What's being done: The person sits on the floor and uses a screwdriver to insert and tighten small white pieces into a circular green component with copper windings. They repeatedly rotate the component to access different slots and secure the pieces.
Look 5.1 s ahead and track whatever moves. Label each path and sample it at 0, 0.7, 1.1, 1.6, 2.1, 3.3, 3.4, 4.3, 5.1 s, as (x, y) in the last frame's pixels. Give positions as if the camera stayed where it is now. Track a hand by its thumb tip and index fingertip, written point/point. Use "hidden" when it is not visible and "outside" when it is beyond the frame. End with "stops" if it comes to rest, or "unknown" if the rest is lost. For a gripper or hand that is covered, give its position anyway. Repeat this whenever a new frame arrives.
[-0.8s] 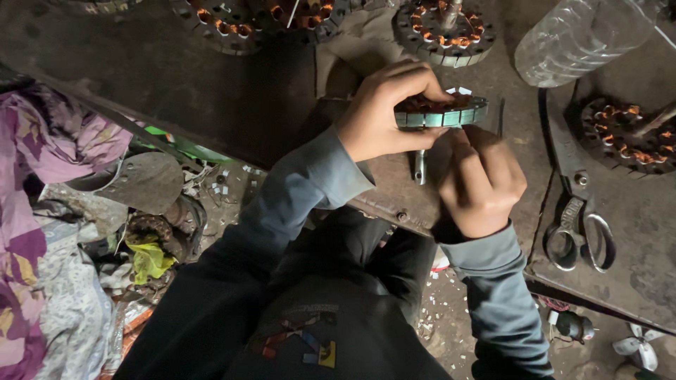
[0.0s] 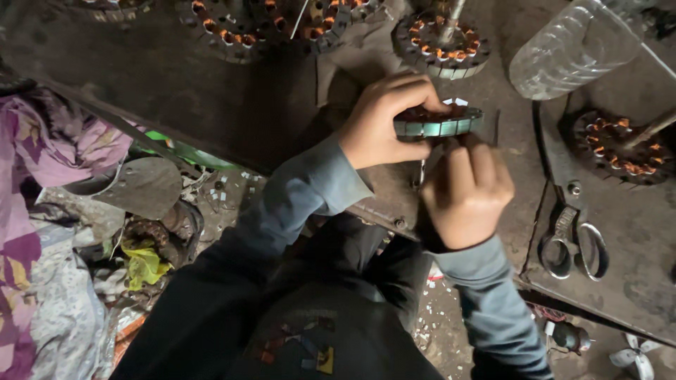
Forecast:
blue-handled screwdriver: (496, 135) (496, 135) (496, 135) (496, 135) (496, 135) (496, 135) (496, 135) (507, 147) hidden
right hand: (443, 156)/(447, 146) (433, 169)/(445, 144) (435, 170)/(449, 154) (448, 152)/(483, 130) (421, 146)/(455, 101) (428, 136)/(455, 110) (430, 134)/(454, 108) (504, 166)/(522, 156) (431, 173)/(418, 177)

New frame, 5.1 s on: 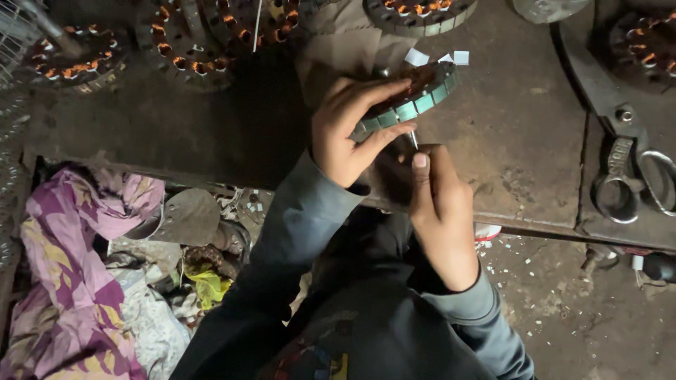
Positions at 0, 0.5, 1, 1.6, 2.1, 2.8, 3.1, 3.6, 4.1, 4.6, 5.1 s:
green-rimmed stator with copper windings and shaft: (405, 101) (404, 104) (402, 101) (391, 103) (382, 107) (396, 128) (400, 124) (402, 123) (391, 129) (410, 135) (413, 122)
blue-handled screwdriver: hidden hidden hidden hidden (415, 92) (443, 102) (454, 106) (475, 91) (483, 130) (496, 145) (491, 138)
left hand: (411, 128)/(401, 81) (408, 126)/(400, 86) (408, 121)/(398, 86) (401, 120)/(387, 85) (384, 122)/(372, 87) (395, 148)/(381, 100) (399, 162)/(390, 103) (397, 161)/(391, 106) (384, 143)/(389, 117) (415, 161)/(434, 148) (420, 146)/(429, 122)
right hand: (420, 154)/(412, 159) (418, 150)/(402, 168) (418, 140)/(397, 166) (422, 148)/(419, 164) (388, 125)/(402, 75) (406, 130)/(424, 101) (404, 143)/(432, 100) (456, 111)/(462, 91) (473, 139)/(476, 133) (486, 146)/(475, 143) (481, 147)/(469, 134)

